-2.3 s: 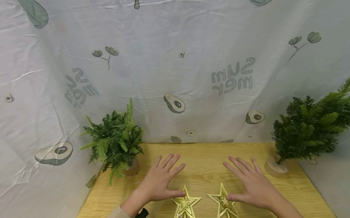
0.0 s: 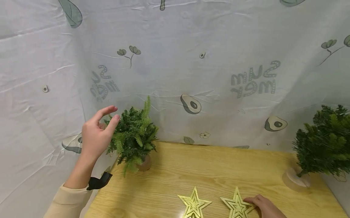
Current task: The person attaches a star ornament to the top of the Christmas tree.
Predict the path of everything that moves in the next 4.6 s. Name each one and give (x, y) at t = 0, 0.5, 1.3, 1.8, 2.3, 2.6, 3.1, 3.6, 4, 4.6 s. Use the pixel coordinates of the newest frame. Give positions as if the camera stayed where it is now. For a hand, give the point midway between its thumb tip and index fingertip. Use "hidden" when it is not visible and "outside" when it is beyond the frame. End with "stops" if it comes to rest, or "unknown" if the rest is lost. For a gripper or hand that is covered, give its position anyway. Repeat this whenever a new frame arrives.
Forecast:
small Christmas tree with light green fronds: (133, 137) (133, 137) (133, 137) (133, 137) (135, 139) (141, 140) (155, 143) (170, 144) (182, 144) (196, 144)
gold star tree topper: (238, 207) (240, 203) (242, 198) (246, 194) (251, 191) (252, 189) (251, 187) (252, 186) (250, 189) (250, 189)
left hand: (121, 112) (124, 112) (130, 116) (129, 116) (130, 117) (134, 117) (150, 117) (168, 118) (180, 119) (195, 118)

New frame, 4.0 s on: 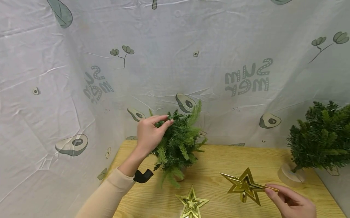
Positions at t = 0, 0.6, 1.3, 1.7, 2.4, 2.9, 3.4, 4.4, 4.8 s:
small Christmas tree with light green fronds: (178, 144) (191, 143) (197, 144) stops
gold star tree topper: (245, 186) (244, 186) (246, 187) (245, 187) (247, 188) (249, 186) (253, 180) (254, 160) (249, 149)
left hand: (175, 118) (190, 118) (197, 120) (199, 123) (182, 123) (174, 136) (174, 143) stops
right hand: (273, 185) (273, 184) (274, 185) (274, 185) (277, 184) (277, 182) (283, 177) (286, 159) (278, 147)

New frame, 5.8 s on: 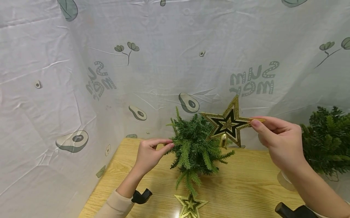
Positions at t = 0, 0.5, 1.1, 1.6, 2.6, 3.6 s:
gold star tree topper: (228, 124) (215, 112) (204, 103) (202, 103) (200, 112) (201, 113)
left hand: (177, 145) (176, 145) (177, 145) (177, 146) (178, 147) (172, 138)
right hand: (256, 122) (239, 109) (227, 100) (224, 99) (221, 108) (229, 106)

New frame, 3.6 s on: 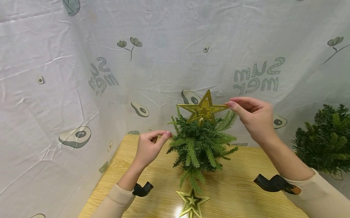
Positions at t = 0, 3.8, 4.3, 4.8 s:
small Christmas tree with light green fronds: (202, 145) (193, 144) (185, 143) (179, 141)
gold star tree topper: (204, 110) (194, 106) stops
left hand: (174, 135) (175, 119) (166, 118) (160, 118)

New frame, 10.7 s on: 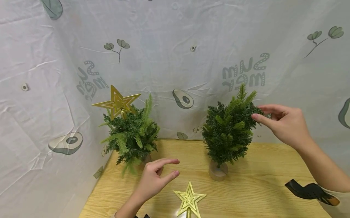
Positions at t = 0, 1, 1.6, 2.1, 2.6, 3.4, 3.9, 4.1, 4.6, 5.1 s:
gold star tree topper: (189, 199) (189, 199) (190, 198) (188, 198) (188, 202) (191, 196) (194, 190) (195, 187) (198, 173) (202, 162)
left hand: (182, 167) (188, 196) (189, 201) (189, 199) (188, 200) (189, 194) (192, 188) (192, 185) (193, 171) (195, 160)

